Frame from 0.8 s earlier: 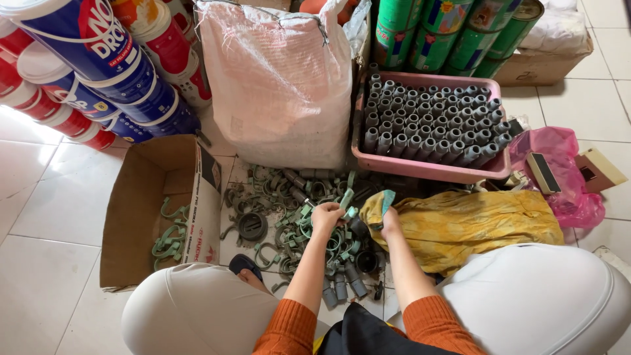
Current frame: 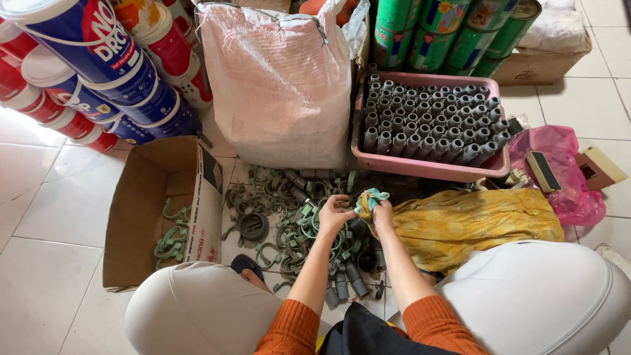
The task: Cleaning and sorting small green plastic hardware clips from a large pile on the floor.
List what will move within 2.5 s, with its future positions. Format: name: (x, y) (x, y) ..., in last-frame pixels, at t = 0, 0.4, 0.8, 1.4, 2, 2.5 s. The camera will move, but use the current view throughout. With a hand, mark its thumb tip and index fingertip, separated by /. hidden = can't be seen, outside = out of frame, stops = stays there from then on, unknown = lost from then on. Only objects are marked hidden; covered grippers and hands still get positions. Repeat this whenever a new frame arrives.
green plastic clip: (371, 198) (359, 204) (361, 206) (368, 199) (355, 202) (350, 206)
left hand: (357, 210)/(347, 199) (355, 208)/(350, 205) (358, 217)/(356, 213) (361, 209)/(358, 205) (355, 197)/(352, 208) (346, 200)/(345, 210)
right hand: (364, 197)/(367, 193) (356, 202)/(358, 194) (366, 204)/(367, 205) (361, 206)/(360, 206) (386, 220)/(387, 218) (365, 210)/(367, 209)

